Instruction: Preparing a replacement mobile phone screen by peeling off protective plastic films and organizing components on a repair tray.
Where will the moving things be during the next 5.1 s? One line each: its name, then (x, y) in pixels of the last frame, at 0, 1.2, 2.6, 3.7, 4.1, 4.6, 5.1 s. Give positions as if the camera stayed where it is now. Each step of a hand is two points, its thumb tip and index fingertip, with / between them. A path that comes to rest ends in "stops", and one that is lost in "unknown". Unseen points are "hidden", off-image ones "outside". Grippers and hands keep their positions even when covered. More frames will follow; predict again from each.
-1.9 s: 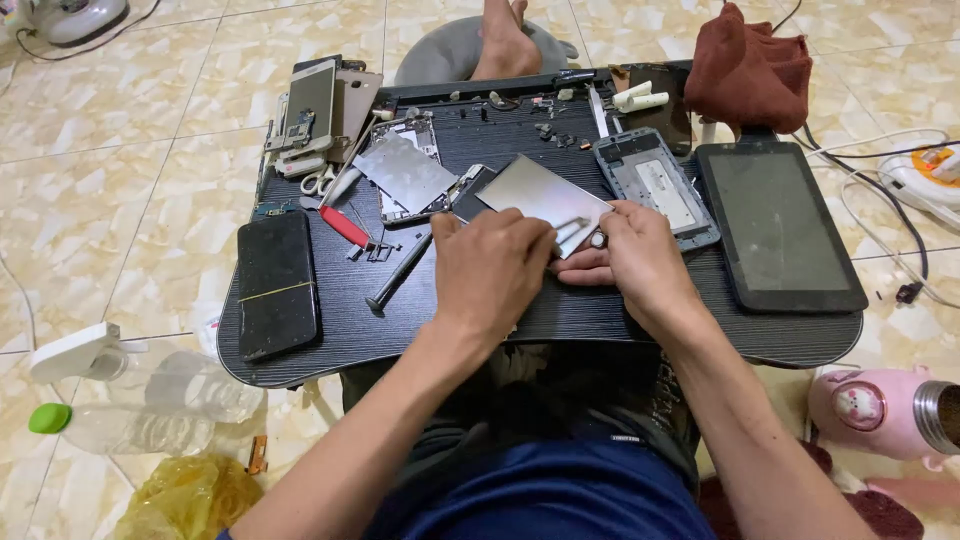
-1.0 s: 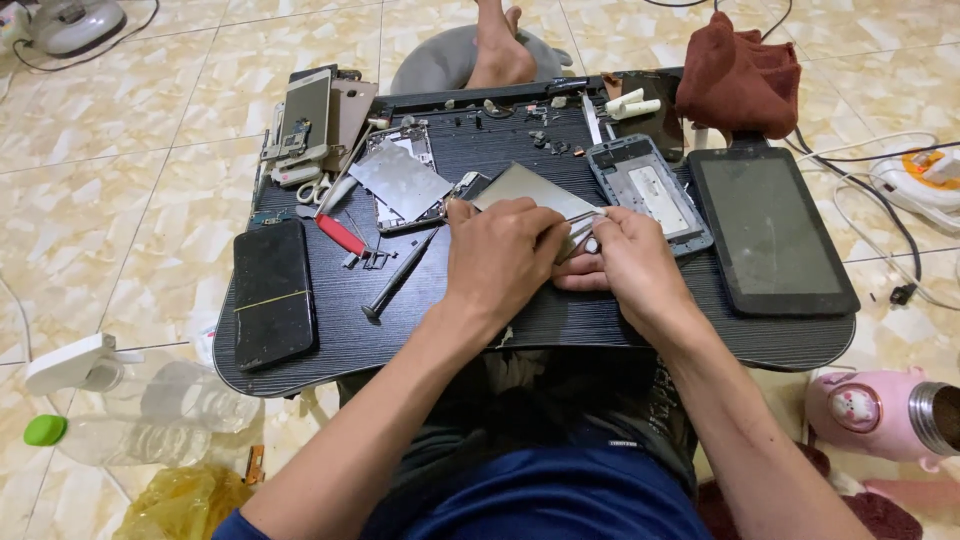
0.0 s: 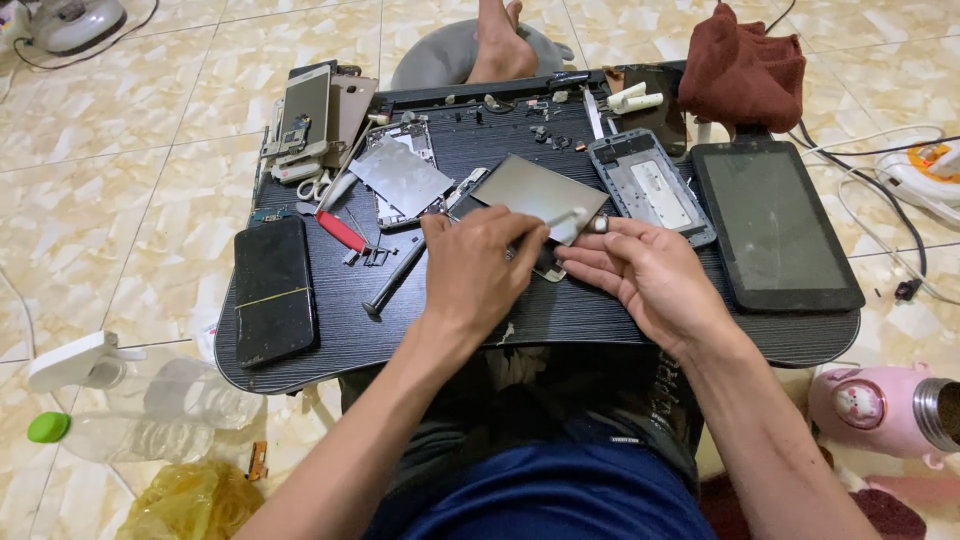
metal tweezers: (547, 226) (572, 233) (540, 235) (543, 250) (552, 257) (551, 262) (534, 251)
small whitish wad of adhesive film: (579, 213) (601, 220) (573, 219) (574, 231) (589, 238) (588, 242) (570, 234)
left hand: (543, 229)/(543, 231) (566, 237)/(564, 239) (526, 239)/(532, 241) (535, 257)/(545, 253) (540, 264)/(551, 258) (543, 270)/(550, 263) (524, 256)/(533, 253)
right hand: (611, 236)/(597, 222) (612, 221)/(588, 224) (604, 223)/(586, 232) (598, 245)/(598, 234) (590, 250)/(601, 237) (592, 258)/(615, 244) (607, 249)/(615, 235)

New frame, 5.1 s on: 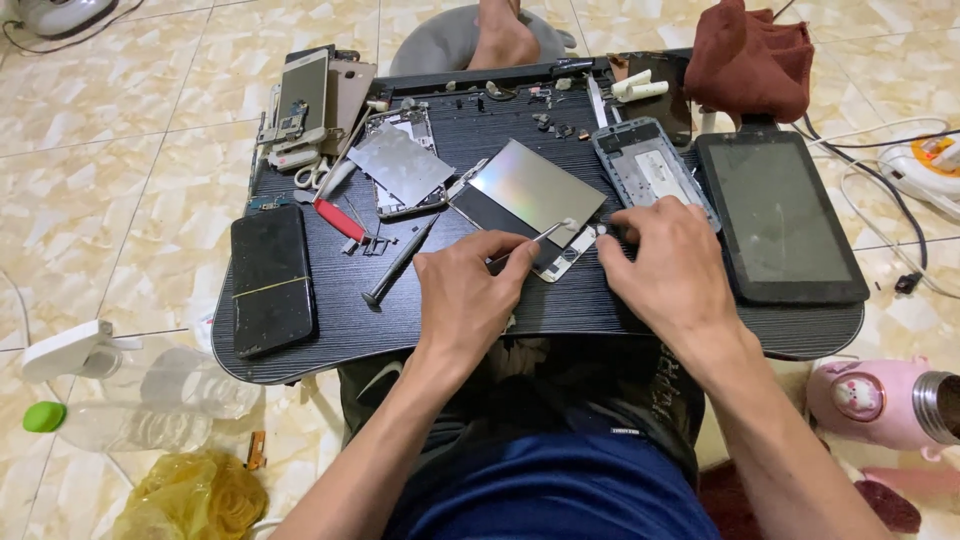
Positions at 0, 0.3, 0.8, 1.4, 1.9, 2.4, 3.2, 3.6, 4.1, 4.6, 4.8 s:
metal tweezers: (534, 240) (521, 232) (510, 230) (509, 241) (516, 235) (523, 231) (526, 236) stops
glossy silver-gray film sheet: (537, 191) (537, 191) (510, 197) stops
small whitish wad of adhesive film: (570, 224) (555, 214) (543, 213) (539, 225) (546, 220) (553, 219) (552, 226) stops
left hand: (524, 245)/(532, 242) (514, 237)/(520, 240) (502, 236)/(506, 233) (504, 243)/(510, 245) (513, 241)/(513, 242) (521, 231)/(519, 234) (518, 236)/(519, 237) (522, 234)/(514, 251) (520, 246)/(515, 261) (520, 247)/(520, 255) (523, 244)/(522, 251)
right hand: (607, 239)/(614, 225) (596, 236)/(600, 226) (562, 237)/(564, 219) (568, 235)/(564, 227) (573, 228)/(564, 224) (572, 235)/(562, 224) stops

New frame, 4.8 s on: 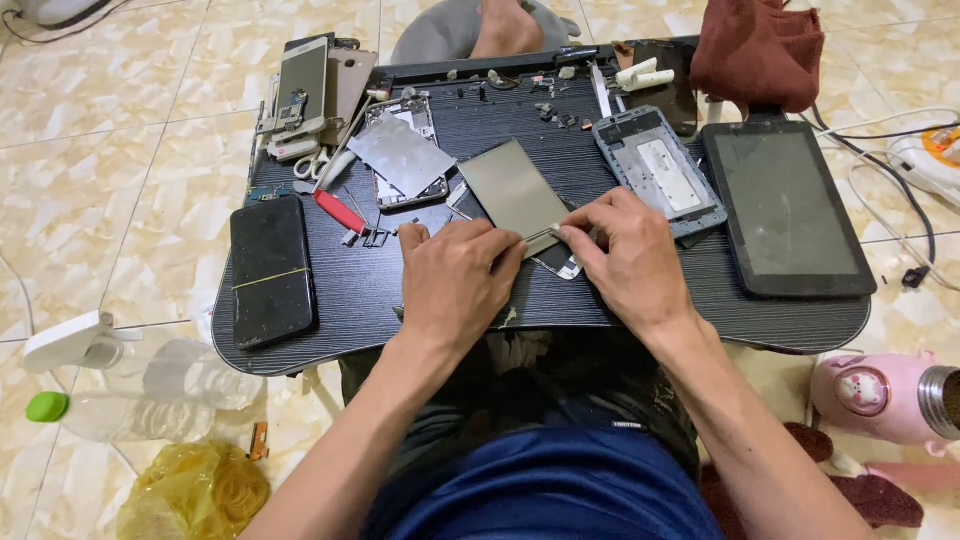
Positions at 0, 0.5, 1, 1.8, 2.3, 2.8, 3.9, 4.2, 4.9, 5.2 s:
metal tweezers: (531, 239) (528, 247) (526, 241) (526, 242) (529, 240) (529, 239) (509, 231) (518, 233) (524, 231) (526, 236)
small whitish wad of adhesive film: (554, 228) (555, 235) (551, 230) (553, 232) (552, 230) (551, 228) (537, 214) (545, 222) stops

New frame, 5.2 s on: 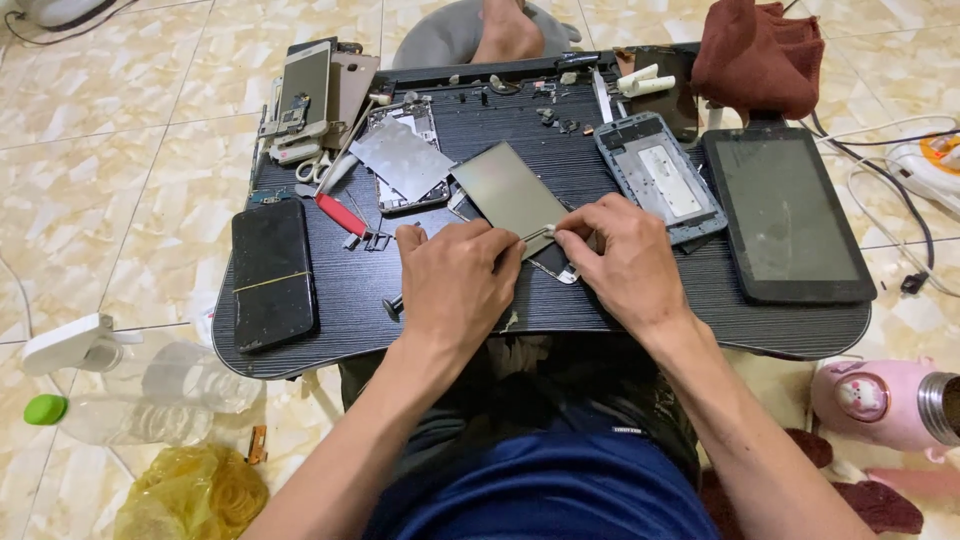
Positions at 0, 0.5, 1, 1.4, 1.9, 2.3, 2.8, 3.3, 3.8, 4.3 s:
metal tweezers: (528, 237) (526, 238) (524, 239) (524, 237) (516, 232) (510, 237) (510, 238) (502, 236) (489, 213) (504, 192)
glossy silver-gray film sheet: (510, 199) (508, 201) (507, 200) (509, 199) (507, 199) (510, 196) (510, 197) (508, 199) (498, 194) (497, 177)
small whitish wad of adhesive film: (549, 229) (549, 229) (545, 232) (544, 228) (539, 221) (537, 222) (537, 224) (532, 217) (517, 192) (532, 169)
left hand: (517, 238)/(521, 242) (515, 234)/(521, 239) (515, 236)/(511, 251) (519, 232)/(508, 256) (512, 233)/(506, 243) (507, 238)/(508, 242) (511, 241)/(510, 244) (506, 238)/(507, 238) (484, 220)/(485, 220) (502, 193)/(505, 194)
right hand: (563, 237)/(558, 229) (565, 239)/(557, 233) (564, 238)/(557, 232) (561, 239)/(558, 231) (560, 237)/(557, 230) (559, 238)/(559, 228) (566, 234)/(561, 226) (555, 237)/(552, 228) (553, 228)/(553, 218) (561, 206)/(567, 202)

